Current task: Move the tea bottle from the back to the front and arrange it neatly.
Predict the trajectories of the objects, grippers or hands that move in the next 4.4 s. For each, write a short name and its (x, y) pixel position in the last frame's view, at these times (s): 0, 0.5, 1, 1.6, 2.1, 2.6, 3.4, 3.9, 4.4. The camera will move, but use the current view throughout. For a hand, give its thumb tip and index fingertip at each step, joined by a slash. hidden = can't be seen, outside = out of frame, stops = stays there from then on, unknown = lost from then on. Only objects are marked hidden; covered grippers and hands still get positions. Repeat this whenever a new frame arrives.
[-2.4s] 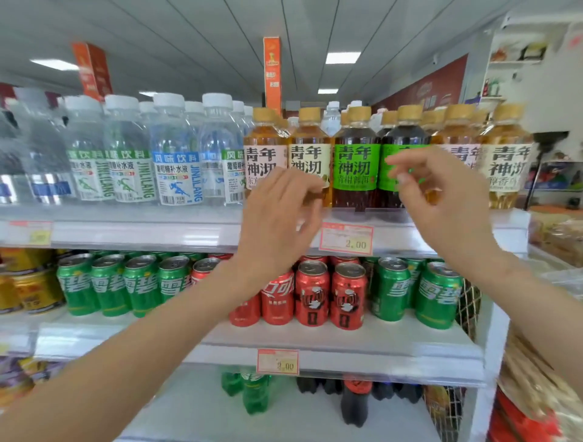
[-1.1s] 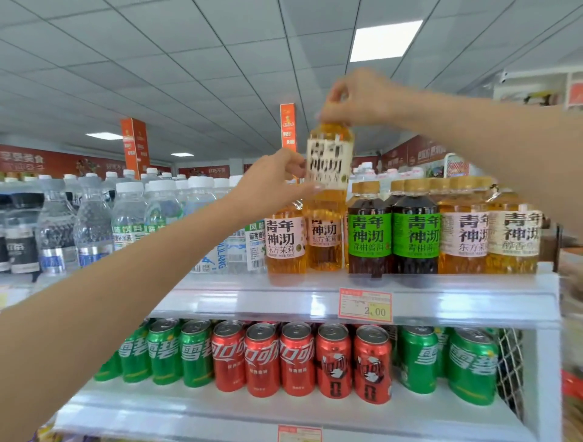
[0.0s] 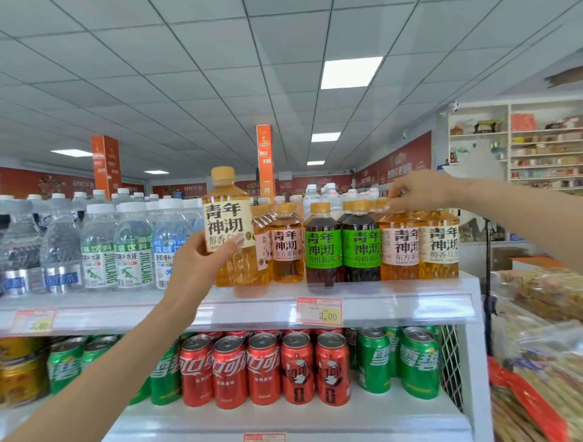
amber tea bottle with cream label: (230, 230) (186, 260) (210, 260) (199, 272) (237, 262) (320, 240) (402, 235) (399, 244) (400, 245)
amber tea bottle with pink label: (400, 242) (398, 232) (312, 214) (278, 241) (281, 248) stops
left hand: (239, 234)/(230, 231) (196, 263)/(181, 256) (218, 267)/(207, 262) (210, 279)/(188, 280) (249, 272)/(236, 260) (333, 250)/(315, 236) (296, 203)/(296, 196) (272, 189)/(270, 188) (282, 201)/(286, 195)
right hand: (379, 205)/(388, 201) (379, 196)/(392, 198) (299, 165)/(320, 178) (261, 205)/(284, 208) (265, 214)/(284, 215) (309, 184)/(317, 194) (381, 197)/(396, 201) (379, 215)/(395, 214) (293, 180)/(290, 180)

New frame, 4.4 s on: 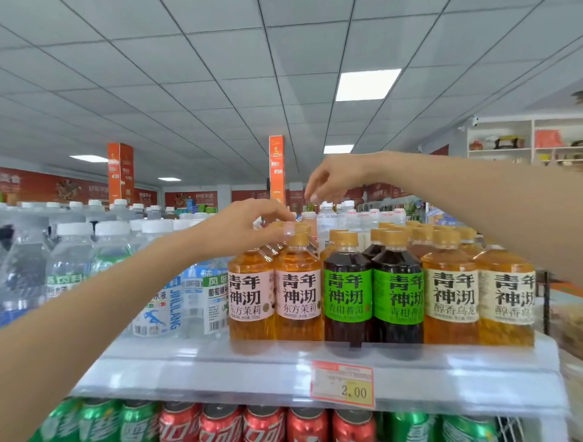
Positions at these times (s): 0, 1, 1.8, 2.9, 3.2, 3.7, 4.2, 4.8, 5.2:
dark tea bottle with green label: hidden (340, 218) (376, 197) (332, 248) (331, 253) (329, 252) hidden hidden hidden
left hand: (296, 229)/(302, 220) (291, 225)/(305, 229) (337, 199)/(330, 198) (300, 230)/(300, 234) (311, 199)/(308, 196) (291, 222)/(295, 217) (262, 294)/(275, 229) (261, 287)/(274, 226) (158, 189)/(155, 182)
right hand: (310, 199)/(306, 199) (332, 189)/(340, 190) (365, 162)/(377, 159) (329, 225)/(333, 228) (332, 236)/(335, 237) (334, 233)/(332, 236) (337, 258)/(331, 234) (332, 269)/(327, 232) (245, 229)/(249, 207)

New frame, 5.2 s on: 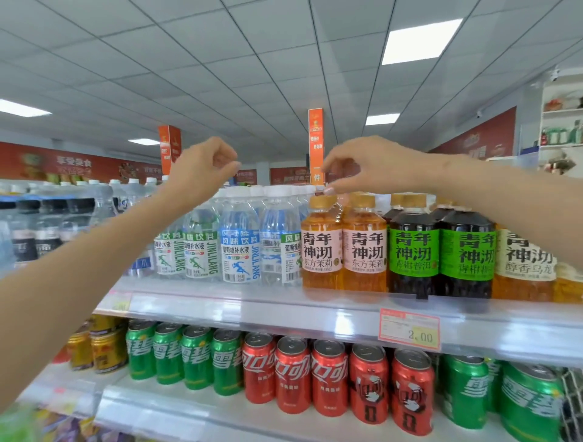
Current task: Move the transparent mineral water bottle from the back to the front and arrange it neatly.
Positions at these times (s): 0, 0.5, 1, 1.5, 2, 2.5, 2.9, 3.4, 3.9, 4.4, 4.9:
clear water bottle with green label: (281, 239) (281, 239) (274, 223) (221, 213) (93, 253) (74, 262) (83, 260) (111, 254) (134, 249) (173, 229) (136, 226)
clear water bottle with green label: (201, 239) (201, 239) (201, 239) (201, 239) (201, 239) (193, 241) (189, 184) (210, 163) (235, 186) (249, 198) (252, 224)
left hand: (240, 158)/(236, 153) (186, 210)/(187, 188) (178, 205)/(182, 197) (242, 227)/(230, 215) (112, 271)/(103, 255) (87, 283)/(88, 258) (92, 279)/(100, 261) (126, 272)/(127, 253) (149, 267)/(147, 251) (195, 248)/(175, 231) (162, 244)/(147, 227)
right hand: (320, 191)/(320, 173) (257, 204)/(273, 204) (251, 176)/(277, 178) (190, 151)/(231, 156) (173, 193)/(191, 180) (178, 211)/(202, 208) (178, 145)/(204, 148) (201, 113)/(225, 122) (220, 134)/(248, 142) (240, 146)/(265, 153) (245, 173)/(268, 179)

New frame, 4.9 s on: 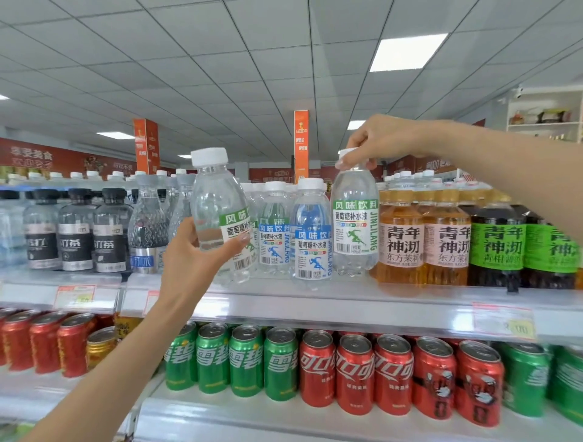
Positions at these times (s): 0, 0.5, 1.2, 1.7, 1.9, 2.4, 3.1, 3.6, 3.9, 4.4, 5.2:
clear water bottle with green label: (223, 217) (183, 227) (169, 245) (169, 241) (170, 243) (191, 239) (218, 245) (252, 239) (262, 235) (277, 231) (286, 188)
clear water bottle with green label: (354, 216) (266, 211) (253, 226) (251, 235) (260, 226) stops
clear water bottle with blue label: hidden hidden hidden hidden hidden hidden (336, 102) (357, 177) (356, 228) (355, 238) (355, 239)
left hand: (254, 237)/(223, 218) (208, 245)/(187, 225) (183, 262)/(173, 243) (183, 261)/(176, 241) (185, 262)/(177, 240) (207, 252)/(188, 242) (241, 265)/(222, 244) (275, 261)/(255, 238) (279, 259)/(265, 237) (296, 250)/(278, 233) (308, 213)/(285, 189)
right hand: (333, 163)/(350, 170) (254, 154)/(280, 163) (248, 183)/(268, 185) (249, 197)/(268, 198) (261, 160)/(272, 166) (272, 193)/(282, 198) (339, 52)/(352, 57) (351, 125)/(360, 132) (341, 179)/(364, 181) (343, 192)/(363, 195) (289, 146)/(288, 147)

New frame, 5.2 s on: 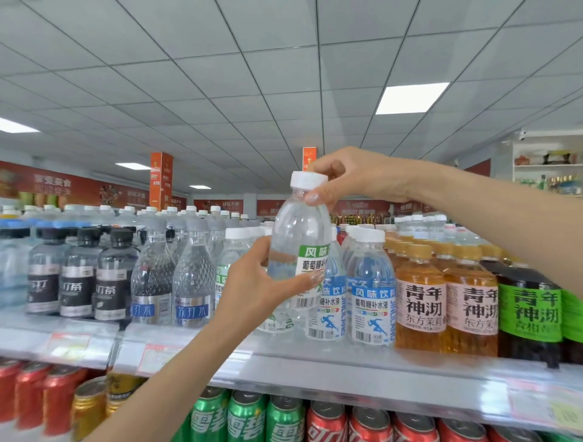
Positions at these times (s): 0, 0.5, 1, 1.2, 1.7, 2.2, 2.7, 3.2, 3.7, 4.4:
clear water bottle with green label: (300, 244) (291, 155) (288, 221) (288, 225) hidden hidden hidden hidden hidden hidden
left hand: (323, 275)/(298, 243) (278, 309)/(266, 240) (275, 327)/(270, 252) (274, 325)/(270, 250) (277, 327)/(270, 249) (280, 324)/(269, 249) (279, 328)/(276, 253) (318, 337)/(308, 265) (325, 332)/(325, 267) (318, 332)/(321, 278)
right hand: (304, 202)/(302, 201) (303, 113)/(304, 116) (282, 197)/(289, 199) (280, 205)/(291, 209) (286, 240)/(290, 244) (302, 223)/(301, 220) (310, 244)/(314, 239) (354, 248)/(355, 233) (362, 252)/(361, 248) (362, 250)/(368, 229)

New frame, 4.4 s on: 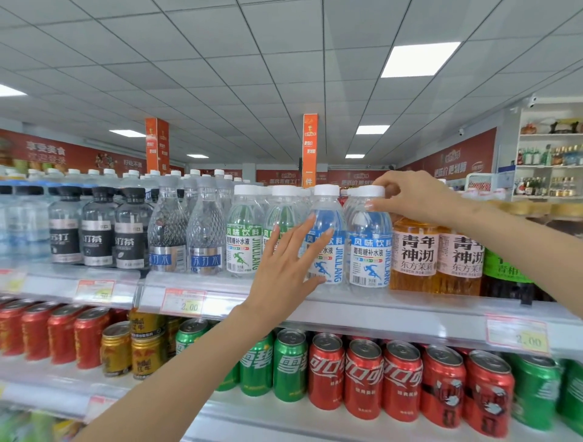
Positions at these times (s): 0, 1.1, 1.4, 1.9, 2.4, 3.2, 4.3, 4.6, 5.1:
clear water bottle with blue label: (370, 246) (353, 274) (353, 274) hidden hidden hidden hidden hidden hidden
left hand: (321, 277)/(325, 229) outside/(182, 438) outside outside outside unknown
right hand: (363, 204)/(369, 186) outside/(234, 421) outside outside outside outside outside outside outside

